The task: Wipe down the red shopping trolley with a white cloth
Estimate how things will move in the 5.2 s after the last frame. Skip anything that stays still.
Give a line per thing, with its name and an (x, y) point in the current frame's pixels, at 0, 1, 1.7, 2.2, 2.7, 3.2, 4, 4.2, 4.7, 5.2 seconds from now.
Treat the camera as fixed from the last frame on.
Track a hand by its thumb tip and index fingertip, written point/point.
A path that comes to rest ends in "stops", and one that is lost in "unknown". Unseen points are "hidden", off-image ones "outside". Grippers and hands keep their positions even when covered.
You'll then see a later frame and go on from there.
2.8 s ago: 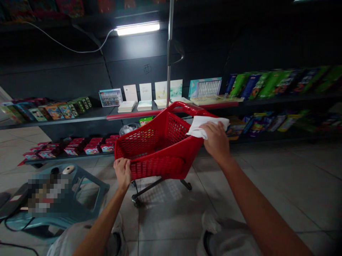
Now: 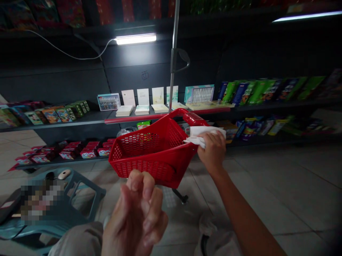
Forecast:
red shopping trolley: (158, 151) (156, 151) (148, 152) (145, 151) (147, 151) (145, 150) (142, 155) (138, 155) (121, 162) (116, 161)
white cloth: (204, 135) (201, 136) (177, 164) (181, 132) (160, 136) (148, 170) (178, 136) (172, 138) (158, 148) (202, 118)
left hand: (125, 195)/(134, 201) (149, 163)/(147, 152) (152, 159)/(156, 160) (139, 159)/(144, 163) (131, 159)/(137, 162) (126, 154)/(131, 159) unknown
right hand: (201, 143)/(197, 139) (198, 145)/(194, 140) (184, 173)/(167, 161) (194, 138)/(181, 128) (166, 137)/(167, 137) (157, 166)/(150, 163) (195, 143)/(180, 137) (191, 145)/(177, 138) (172, 152)/(163, 147) (205, 116)/(207, 108)

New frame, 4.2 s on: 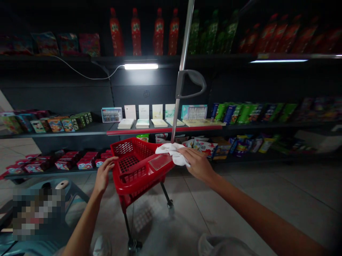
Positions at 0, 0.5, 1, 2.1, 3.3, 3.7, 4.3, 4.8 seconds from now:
red shopping trolley: (141, 167) (128, 172) (124, 171) (122, 171) (130, 162) (136, 167) (140, 164) (143, 164)
white cloth: (172, 152) (160, 161) (198, 136) (147, 145) (119, 163) (133, 151) (133, 160) (170, 157)
left hand: (113, 165)/(117, 162) (154, 187)/(154, 168) (137, 181)/(138, 178) (109, 176)/(114, 171) (102, 163)/(104, 157) (121, 169)/(116, 163) (116, 165)/(116, 160) (115, 162)/(113, 157)
right hand: (188, 160)/(176, 153) (172, 165)/(164, 161) (199, 135)/(201, 128) (151, 144)/(151, 137) (121, 167)/(119, 164) (137, 158)/(132, 154) (142, 169)/(135, 162) (178, 166)/(171, 157)

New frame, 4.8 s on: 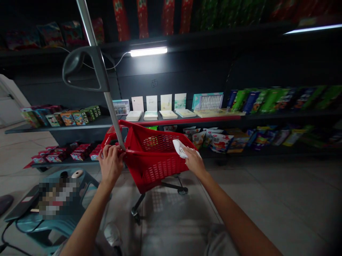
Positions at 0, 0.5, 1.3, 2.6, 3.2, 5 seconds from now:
red shopping trolley: (152, 155) (150, 153) (153, 153) (154, 153) (155, 149) (155, 148)
white cloth: (181, 149) (184, 149) (194, 145) (183, 166) (150, 171) (153, 179)
left hand: (124, 153)/(122, 148) (123, 155)/(120, 147) (126, 153)/(121, 145) (127, 154)/(126, 144) (132, 153)/(131, 144) (139, 156)/(138, 153)
right hand: (189, 157)/(181, 148) (193, 158)/(186, 149) (193, 158)/(194, 145) (176, 162)/(176, 162) (144, 170)/(142, 168) (149, 175)/(151, 174)

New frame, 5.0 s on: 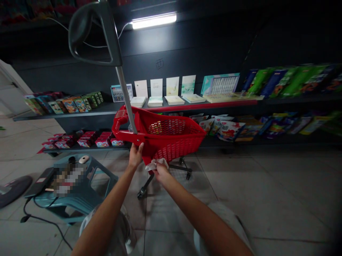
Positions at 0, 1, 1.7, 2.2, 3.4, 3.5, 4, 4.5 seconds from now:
red shopping trolley: (159, 135) (158, 139) (157, 139) (153, 138) (150, 146) (149, 147) (151, 146) (157, 147)
white cloth: (157, 165) (172, 135) (186, 140) (183, 144) (175, 167) (174, 171) (184, 160) (186, 163)
left hand: (143, 142)/(141, 140) (138, 143)/(134, 144) (127, 142)/(121, 141) (139, 151)/(142, 152) (156, 154)/(135, 154) (154, 156)/(134, 154) (148, 156)/(131, 150) unknown
right hand: (153, 161)/(155, 161) (184, 144)/(176, 134) (199, 151)/(191, 141) (195, 154)/(187, 145) (190, 180)/(181, 175) (190, 182)/(180, 177) (201, 164)/(187, 157) (199, 166)/(191, 163)

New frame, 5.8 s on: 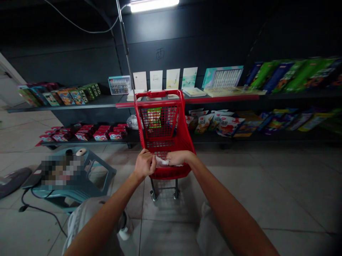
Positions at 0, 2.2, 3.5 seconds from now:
white cloth: hidden (162, 177) (208, 130)
left hand: (155, 156)/(153, 166) (155, 158)/(151, 167) (146, 148)/(148, 150)

